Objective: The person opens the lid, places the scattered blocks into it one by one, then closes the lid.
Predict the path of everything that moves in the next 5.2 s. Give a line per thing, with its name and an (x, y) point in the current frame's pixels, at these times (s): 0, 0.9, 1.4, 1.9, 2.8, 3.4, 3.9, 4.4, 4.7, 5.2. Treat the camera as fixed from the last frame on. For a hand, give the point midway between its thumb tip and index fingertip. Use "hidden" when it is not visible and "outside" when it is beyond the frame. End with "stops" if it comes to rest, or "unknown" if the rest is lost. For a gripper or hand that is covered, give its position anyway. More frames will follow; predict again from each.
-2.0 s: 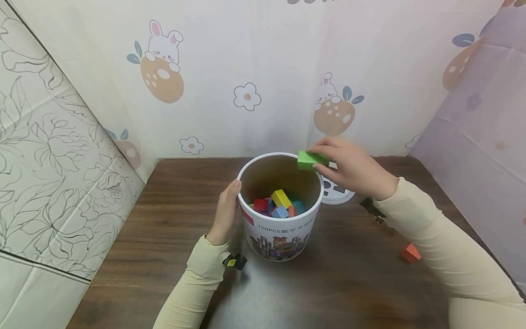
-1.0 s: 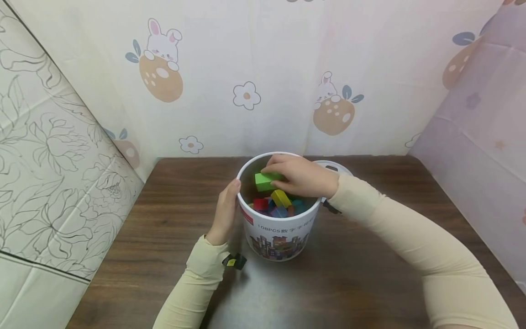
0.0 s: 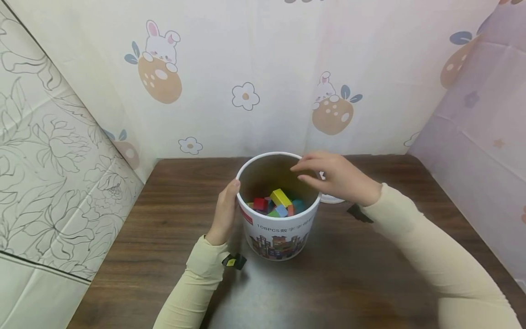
orange cube block: (410, 251) (410, 251) (410, 251) (409, 247) (408, 241) (377, 199) (339, 174) (294, 167) (279, 176) (293, 197)
right hand: (305, 179) (392, 205) (408, 227) (406, 244) (409, 244) (381, 204) (346, 180) (297, 174) (280, 183) (281, 187)

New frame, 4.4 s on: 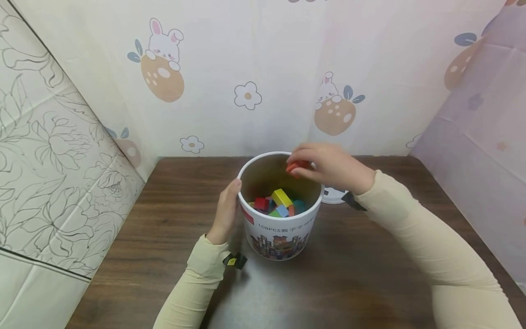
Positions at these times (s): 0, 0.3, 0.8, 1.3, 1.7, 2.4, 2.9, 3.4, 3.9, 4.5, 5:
orange cube block: (296, 167) (280, 176) (294, 197) stops
orange triangular block: (418, 231) (418, 231) (418, 231) (418, 231) (418, 231) (418, 231) (415, 228) (416, 223) (416, 197) (380, 169) (322, 165)
right hand: (298, 174) (281, 183) (282, 187) (311, 180) (359, 182) (412, 209) (425, 225) (428, 224) (427, 199) (391, 170) (333, 169)

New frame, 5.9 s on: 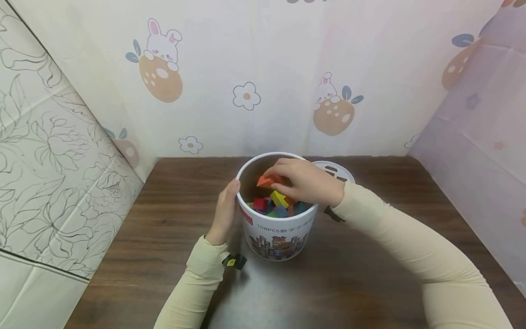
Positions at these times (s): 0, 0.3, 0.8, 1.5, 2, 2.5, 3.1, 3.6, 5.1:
orange triangular block: (268, 182) (275, 203) stops
rectangular natural wood block: (395, 220) (395, 220) (395, 220) (395, 220) (395, 220) (395, 219) (401, 217) (390, 193) (298, 168)
right hand: (276, 187) (281, 187) (309, 180) (396, 182) (404, 209) (403, 220) (408, 216) (397, 194) (302, 173)

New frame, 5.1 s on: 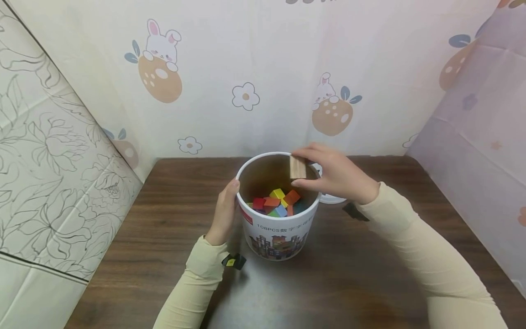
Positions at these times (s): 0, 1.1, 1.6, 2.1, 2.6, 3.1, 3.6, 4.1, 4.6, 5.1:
rectangular natural wood block: (298, 167) (269, 199) stops
small natural wood cube: (380, 216) (380, 216) (380, 216) (380, 216) (380, 216) (380, 216) (376, 219) (377, 218) (380, 208) (383, 196)
right hand: (301, 172) (279, 179) (313, 171) (365, 172) (396, 191) (393, 210) (390, 213) (391, 212) (397, 209) (392, 193)

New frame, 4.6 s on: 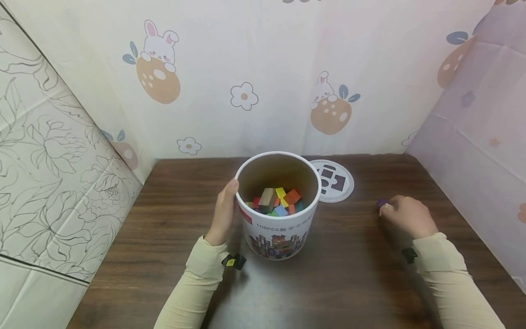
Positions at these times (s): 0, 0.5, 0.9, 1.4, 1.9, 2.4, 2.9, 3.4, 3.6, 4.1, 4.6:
small natural wood cube: (379, 206) (382, 194) (355, 173) (301, 162) (273, 173) (288, 209) stops
right hand: (396, 207) (390, 192) (365, 169) (309, 159) (277, 173) (276, 176) (295, 171) (345, 170) (361, 172) (384, 191) (386, 200)

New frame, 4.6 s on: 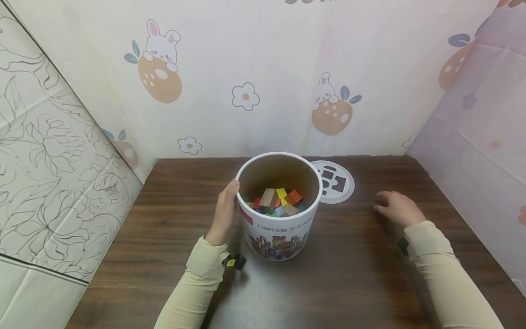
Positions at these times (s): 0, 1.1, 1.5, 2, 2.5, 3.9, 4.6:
purple block: (382, 207) (379, 191) (366, 175) (335, 163) (292, 166) (280, 206) (280, 206)
right hand: (387, 202) (381, 191) (369, 176) (337, 163) (292, 170) (303, 161) (356, 159)

